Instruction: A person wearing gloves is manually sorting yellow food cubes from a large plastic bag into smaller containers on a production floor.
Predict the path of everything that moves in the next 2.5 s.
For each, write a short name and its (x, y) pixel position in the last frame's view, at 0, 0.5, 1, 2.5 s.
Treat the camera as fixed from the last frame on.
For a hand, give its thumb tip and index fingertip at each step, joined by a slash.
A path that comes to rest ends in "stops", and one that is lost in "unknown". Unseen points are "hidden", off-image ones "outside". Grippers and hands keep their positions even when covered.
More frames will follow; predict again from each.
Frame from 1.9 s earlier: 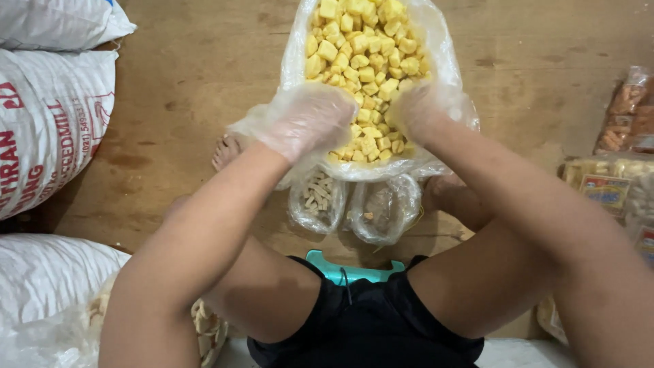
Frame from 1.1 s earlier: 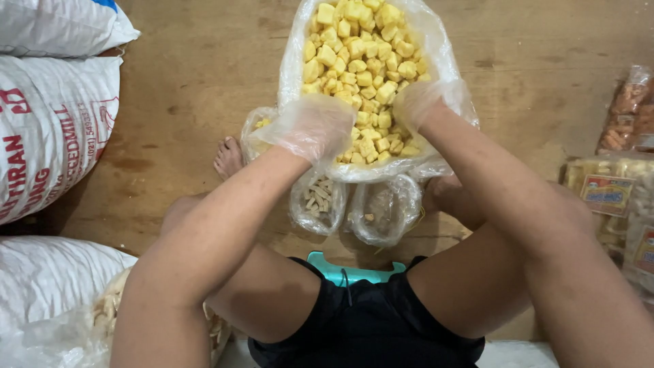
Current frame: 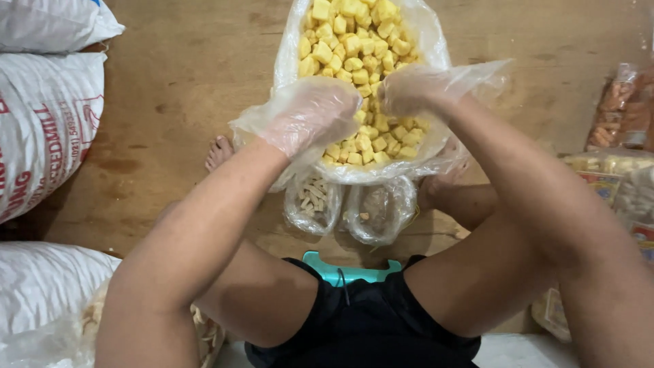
left hand: (351, 113)/(325, 130) (331, 129)/(326, 132) (330, 125)/(325, 124) (376, 108)/(339, 101)
right hand: (393, 109)/(397, 122) (394, 118)/(409, 120) (396, 122)/(410, 111) (371, 100)/(349, 63)

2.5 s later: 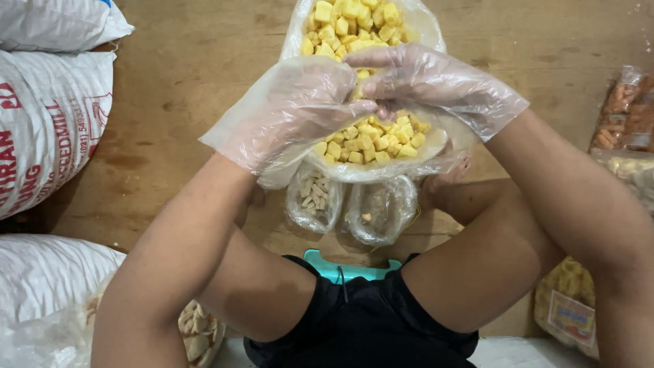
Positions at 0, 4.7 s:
left hand: (373, 104)/(337, 98) (314, 99)/(311, 94)
right hand: (367, 96)/(347, 61) (385, 106)/(395, 107)

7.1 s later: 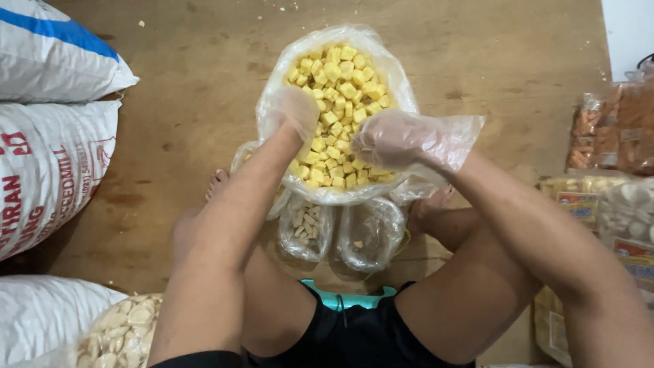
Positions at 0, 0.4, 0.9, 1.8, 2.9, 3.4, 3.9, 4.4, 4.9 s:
left hand: (293, 108)/(281, 104) (305, 108)/(305, 114) (338, 144)/(333, 138) (319, 144)/(339, 127) (298, 152)/(302, 155) (310, 115)/(305, 119) (304, 98)/(301, 105) (313, 102)/(308, 106) (318, 114)/(313, 116)
right hand: (366, 167)/(368, 161) (360, 146)/(354, 141) (341, 140)/(340, 133) (347, 142)/(335, 142) (350, 148)/(346, 146) (354, 162)/(348, 153) (350, 162)/(348, 154) (351, 162)/(350, 155) (354, 164)/(354, 156)

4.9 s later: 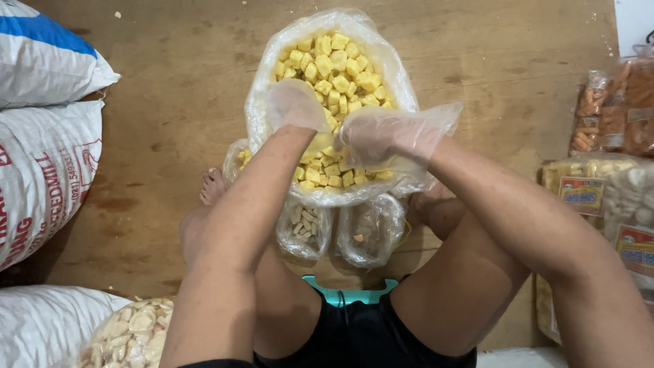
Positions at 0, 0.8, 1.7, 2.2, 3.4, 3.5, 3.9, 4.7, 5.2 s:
small white snack stick: hidden hidden hidden hidden hidden (316, 140) (302, 232) hidden hidden
left hand: (308, 106)/(304, 108) (264, 128)/(277, 131) (290, 132)/(287, 135) (289, 104)/(286, 116) (295, 121)/(294, 117) (295, 149)/(291, 146) (290, 220)/(281, 218) (311, 107)/(306, 106) (315, 121)/(311, 121)
right hand: (347, 163)/(347, 153) (368, 157)/(346, 158) (355, 167)/(357, 157) (348, 154)/(344, 149) (369, 126)/(348, 127) (364, 128)/(347, 126) (372, 133)/(345, 131) (370, 142)/(349, 141) (364, 153)/(374, 141)

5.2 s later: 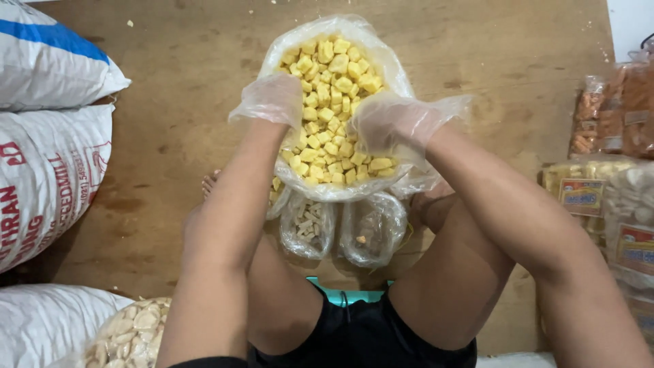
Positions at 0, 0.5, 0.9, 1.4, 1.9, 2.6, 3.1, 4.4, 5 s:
left hand: (316, 124)/(313, 124) (288, 167)/(286, 167) (302, 182)/(300, 179) (279, 108)/(278, 115) (290, 106)/(273, 111) (306, 100)/(298, 102) (294, 104)/(290, 108) (300, 161)/(305, 164) (297, 106)/(296, 117)
right hand: (364, 154)/(373, 143) (349, 140)/(354, 131) (345, 148)/(351, 139) (337, 159)/(335, 153) (346, 165)/(351, 156) (354, 161)/(362, 153) (371, 159)/(371, 149) (376, 159)/(381, 151) (353, 155)/(356, 149)

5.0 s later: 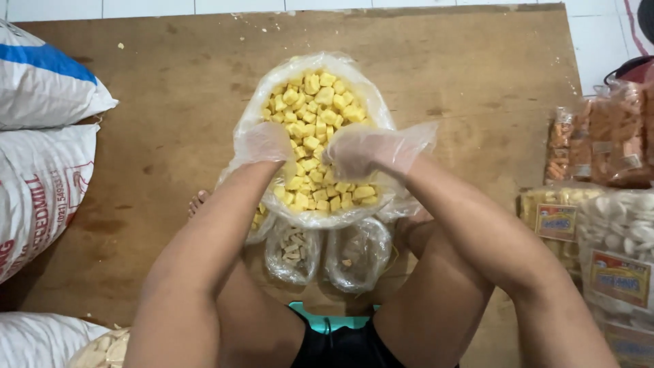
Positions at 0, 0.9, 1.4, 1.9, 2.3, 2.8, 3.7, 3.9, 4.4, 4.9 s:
left hand: (283, 133)/(282, 143) (277, 139)/(278, 147) (276, 150)/(278, 165) (288, 206)/(266, 217) (282, 253)/(270, 254) (274, 147)/(272, 153) (294, 149)/(288, 149) (296, 150)/(290, 150) (287, 168)/(283, 163) (303, 167)/(307, 160)
right hand: (338, 182)/(341, 175) (339, 185)/(342, 176) (348, 188)/(348, 176) (356, 186)/(337, 180) (355, 192)/(358, 182) (341, 191)/(347, 186) (328, 186)/(334, 184) (330, 185)/(335, 184) (348, 184)/(352, 184) (310, 164)/(299, 148)

